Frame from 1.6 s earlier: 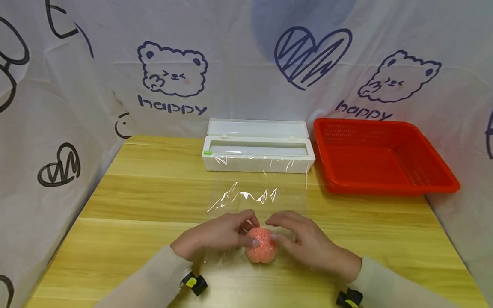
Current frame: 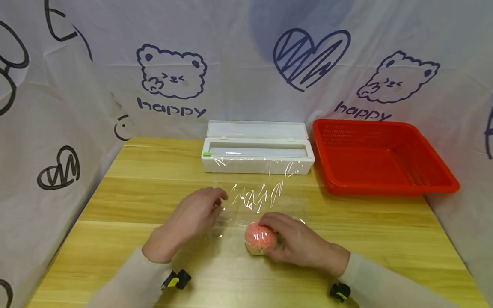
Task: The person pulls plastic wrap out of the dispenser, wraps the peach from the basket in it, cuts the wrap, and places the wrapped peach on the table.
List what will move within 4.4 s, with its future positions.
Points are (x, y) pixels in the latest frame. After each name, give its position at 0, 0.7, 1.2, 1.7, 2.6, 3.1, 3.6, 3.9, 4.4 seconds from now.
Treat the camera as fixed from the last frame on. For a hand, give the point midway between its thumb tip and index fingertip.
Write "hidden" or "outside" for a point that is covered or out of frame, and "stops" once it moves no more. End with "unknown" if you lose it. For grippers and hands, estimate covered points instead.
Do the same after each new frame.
pink peach: (260, 239) (263, 237) (262, 233) (260, 226) (260, 216) (260, 214) (263, 214) (262, 211) (260, 206)
clear plastic wrap sheet: (258, 201) (259, 198) (260, 197) (259, 195) (260, 193) (259, 192) (260, 186) (259, 186) (259, 181)
left hand: (232, 207) (259, 233) (258, 229) (257, 223) (224, 209) (213, 192) (261, 209) (260, 207) (258, 206)
right hand: (260, 233) (260, 227) (264, 229) (257, 225) (257, 212) (258, 207) (257, 205) (260, 194) (259, 204)

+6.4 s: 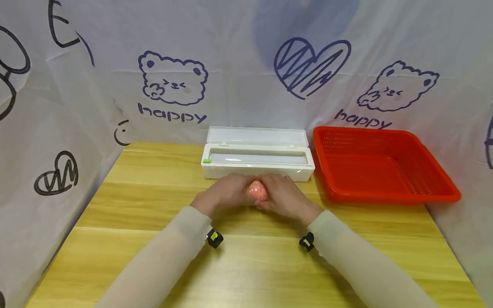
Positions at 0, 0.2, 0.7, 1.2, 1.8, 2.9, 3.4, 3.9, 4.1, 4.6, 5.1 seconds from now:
clear plastic wrap sheet: (257, 184) (257, 183) (256, 182) (256, 182) (248, 183) (239, 187) (229, 188) stops
left hand: (258, 189) (254, 187) (254, 185) (253, 183) (239, 179) (207, 166) (213, 158) stops
right hand: (254, 190) (253, 189) (254, 185) (255, 184) (257, 183) (247, 177) (226, 162) (208, 159) (206, 160) (210, 162) (213, 162)

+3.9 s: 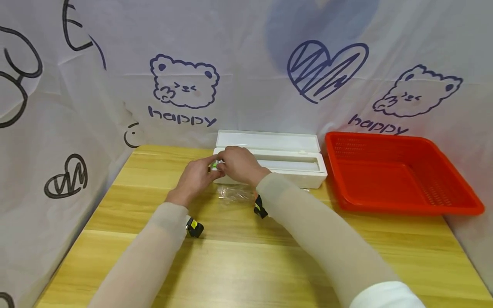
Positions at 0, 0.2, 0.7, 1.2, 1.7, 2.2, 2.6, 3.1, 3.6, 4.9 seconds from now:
clear plastic wrap sheet: (237, 194) (237, 194) (237, 194) (237, 194) (237, 194) (237, 194) (237, 194) (237, 194) (237, 194) (249, 195)
green slide cutter: (215, 166) (214, 166) hidden hidden hidden hidden hidden hidden hidden (323, 171)
right hand: (217, 163) (215, 163) (219, 166) (222, 166) (234, 167) (260, 168) (275, 170) (296, 170) (317, 169) (263, 190)

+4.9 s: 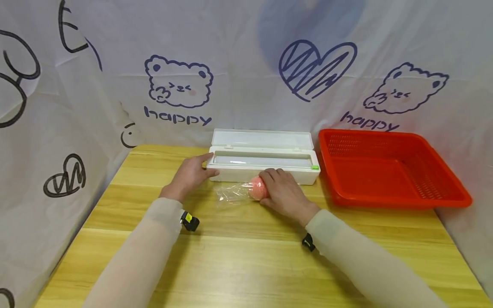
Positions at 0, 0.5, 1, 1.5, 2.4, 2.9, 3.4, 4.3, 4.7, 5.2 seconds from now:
pink peach: (260, 189) (257, 203) (261, 209) (265, 212) (263, 211) (261, 216) (248, 204) (241, 201) (243, 205) (238, 202)
clear plastic wrap sheet: (243, 192) (240, 207) (244, 207) (277, 223) (278, 222) (280, 225) (271, 203) (267, 190) (263, 193) (259, 187)
left hand: (216, 161) (215, 168) (232, 180) (263, 207) (259, 208) (259, 215) (246, 203) (238, 199) stops
right hand: (258, 187) (255, 200) (257, 207) (259, 202) (261, 208) (261, 202) (288, 172) (287, 184) (292, 179) (288, 183)

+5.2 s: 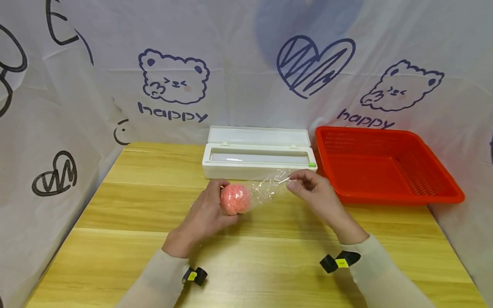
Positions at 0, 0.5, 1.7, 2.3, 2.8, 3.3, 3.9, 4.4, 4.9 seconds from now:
pink peach: (235, 199) (235, 198) (252, 198) (257, 214) (261, 221) (263, 218) (266, 218) (256, 197) (262, 198)
clear plastic wrap sheet: (261, 191) (261, 189) (268, 183) (275, 194) (272, 209) (270, 213) (271, 217) (265, 196) (262, 200)
left hand: (233, 198) (232, 197) (245, 195) (257, 213) (260, 219) (262, 217) (265, 216) (256, 199) (262, 197)
right hand: (286, 180) (289, 182) (252, 195) (263, 185) (272, 178) (258, 191) (252, 199) (267, 184) (265, 172)

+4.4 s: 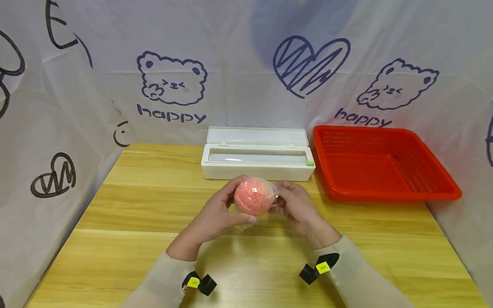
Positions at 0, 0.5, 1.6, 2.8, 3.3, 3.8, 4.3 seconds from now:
pink peach: (253, 196) (260, 197) (262, 196) (259, 194) (260, 192) (257, 189) (231, 177)
clear plastic wrap sheet: (263, 195) (260, 198) (261, 201) (259, 196) (264, 213) (263, 211) (253, 194)
left hand: (254, 197) (260, 196) (264, 194) (259, 192) (259, 186) (256, 183) (228, 170)
right hand: (265, 183) (262, 171) (264, 172) (261, 176) (263, 169) (262, 168) (267, 177)

